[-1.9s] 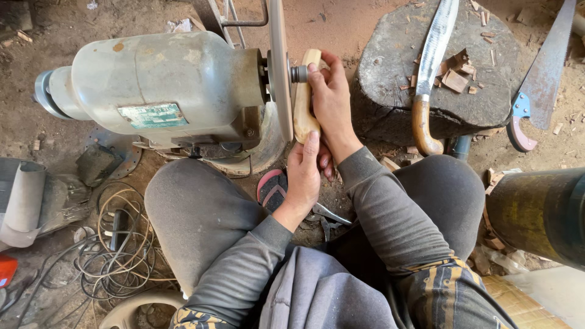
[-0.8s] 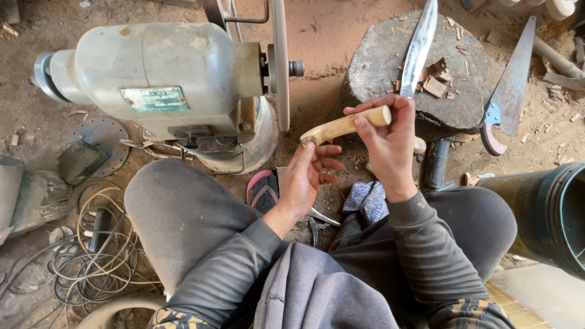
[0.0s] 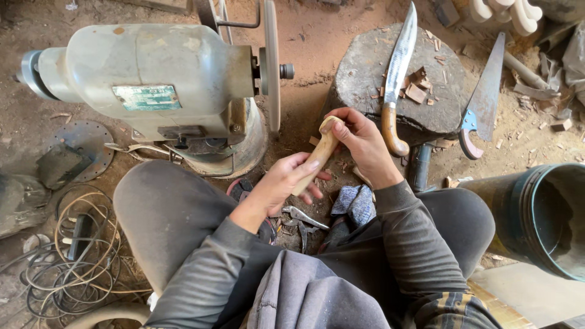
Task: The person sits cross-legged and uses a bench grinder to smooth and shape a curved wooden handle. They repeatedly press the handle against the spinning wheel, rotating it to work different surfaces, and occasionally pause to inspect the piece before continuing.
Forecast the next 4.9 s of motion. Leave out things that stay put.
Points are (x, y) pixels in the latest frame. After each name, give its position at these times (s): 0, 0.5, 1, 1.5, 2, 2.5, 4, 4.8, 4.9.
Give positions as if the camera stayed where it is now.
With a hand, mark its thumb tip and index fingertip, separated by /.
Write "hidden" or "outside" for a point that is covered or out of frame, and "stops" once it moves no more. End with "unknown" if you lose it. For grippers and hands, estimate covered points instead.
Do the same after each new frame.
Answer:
curved pale wooden handle: (317, 158) (270, 148) (260, 141) (261, 142) (260, 138) (300, 150) (280, 148) (292, 148) (299, 147)
left hand: (314, 163)/(324, 164) (251, 151)/(250, 151) (236, 136)/(229, 136) (234, 136)/(231, 137) (232, 129)/(230, 132) (299, 172)/(307, 167) (267, 157)/(278, 164) (289, 165)/(298, 166) (301, 166)/(308, 167)
right hand: (334, 122)/(327, 118) (300, 121)/(299, 114) (292, 122)/(297, 117) (290, 124)/(297, 121) (289, 122)/(297, 120) (306, 107)/(300, 112) (297, 106)/(299, 119) (293, 101)/(298, 112) (292, 102)/(293, 110)

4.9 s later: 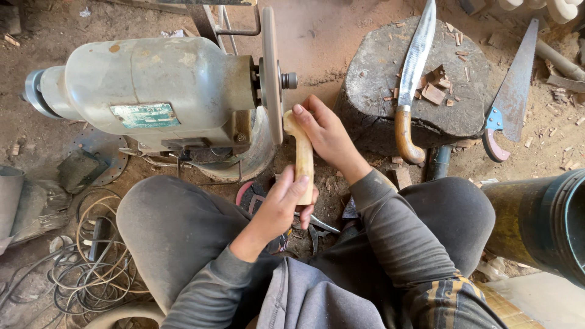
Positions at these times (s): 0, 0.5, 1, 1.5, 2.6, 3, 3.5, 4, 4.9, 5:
curved pale wooden handle: (303, 156) (320, 158) (327, 149) (311, 154) (329, 135) (329, 126) (313, 112) (311, 110) stops
left hand: (305, 178)/(313, 177) (333, 186)/(319, 181) (346, 170)/(338, 173) (318, 177)/(318, 180) (343, 183)/(327, 165) (350, 132)/(355, 108) (328, 99)/(348, 108) (327, 97)/(346, 107) (323, 96)/(340, 104) (325, 97)/(341, 107)
right hand: (296, 108)/(298, 116) (319, 118)/(307, 125) (310, 113)/(307, 120) (307, 113)/(308, 122) (324, 149)/(325, 133) (340, 131)/(344, 121) (328, 119)/(328, 118) (327, 120)/(333, 120) stops

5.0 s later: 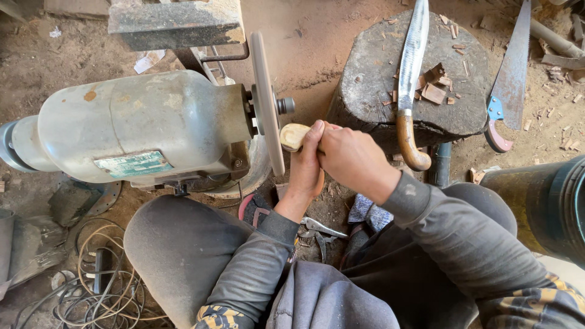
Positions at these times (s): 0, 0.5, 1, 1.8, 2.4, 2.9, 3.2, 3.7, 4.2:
curved pale wooden handle: (301, 138) (301, 138) (298, 142) (300, 141) (302, 141) (301, 142) (305, 148) (334, 152) (330, 153)
left hand: (317, 124)/(335, 131) (315, 123)/(332, 125) (311, 125)/(320, 110) (313, 124)/(330, 125) (317, 135)/(335, 146) (316, 135)/(322, 132) (324, 139)/(335, 138) (328, 137)/(344, 143) (324, 134)/(340, 147)
right hand: (321, 146)/(327, 148) (320, 147)/(325, 142) (324, 146)/(331, 131) (318, 145)/(323, 140) (315, 160)/(321, 158) (318, 159)/(323, 157) (321, 163)/(315, 147) (345, 168)/(347, 134) (339, 173)/(351, 155)

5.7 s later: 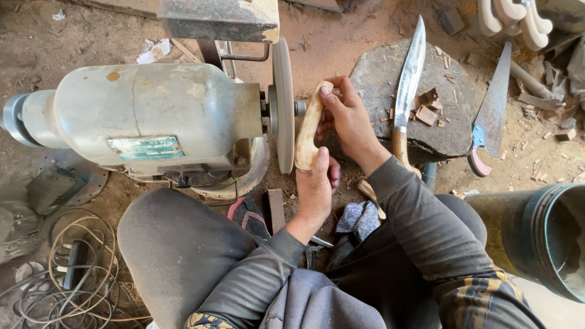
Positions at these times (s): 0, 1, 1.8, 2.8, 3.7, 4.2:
curved pale wooden handle: (309, 126) (324, 127) (302, 120) (322, 125) (314, 123) (321, 141)
left hand: (322, 150)/(331, 172) (307, 145)/(316, 173) (313, 142)/(320, 164) (306, 143)/(310, 170) (309, 146)/(316, 172) (358, 173)/(355, 174)
right hand: (324, 90)/(322, 87) (356, 110)/(360, 113) (316, 87)/(316, 86) (352, 107)/(356, 108) (338, 97)/(339, 98) (329, 100)/(321, 97)

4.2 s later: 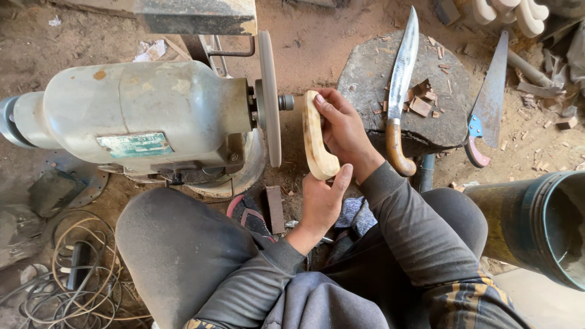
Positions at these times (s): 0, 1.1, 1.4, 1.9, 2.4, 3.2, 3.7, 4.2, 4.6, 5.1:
curved pale wooden handle: (314, 139) (285, 139) (301, 180) (345, 172) (336, 203) (298, 190) (268, 177) (256, 178) (261, 182) (259, 177)
left hand: (350, 168)/(347, 171) (302, 162)/(308, 185) (326, 211)/(329, 235) (308, 192)/(331, 188) (334, 194)/(340, 180) (286, 209)/(288, 196) (238, 180)/(238, 180) (222, 175)/(224, 174) (225, 176)/(233, 176) (220, 169)/(232, 172)
right hand: (320, 98)/(313, 96) (290, 102)/(290, 94) (302, 142)/(299, 130) (371, 170)/(381, 155) (368, 186)/(363, 163) (332, 166)/(320, 154) (304, 157)/(301, 149) (292, 163)/(291, 155) (296, 168)/(297, 163) (293, 161)/(297, 159)

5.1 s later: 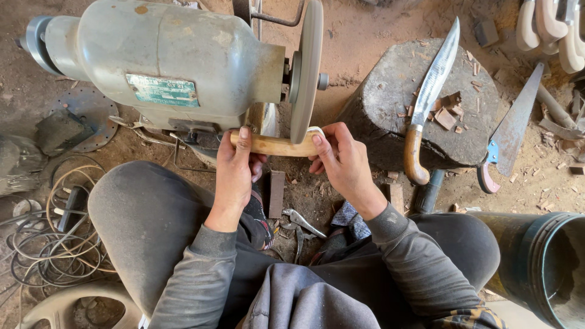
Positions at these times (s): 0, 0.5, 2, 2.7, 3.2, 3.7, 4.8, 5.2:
curved pale wooden handle: (278, 146) (282, 152) (280, 148) (281, 148) (272, 149) (272, 150) (291, 160) (286, 162)
left hand: (242, 130)/(251, 138) (247, 133)/(256, 144) (245, 129)/(255, 143) (249, 138)/(251, 139) (235, 133)/(243, 138) (241, 142)/(239, 141) (289, 168)/(269, 162) (272, 162)/(257, 157)

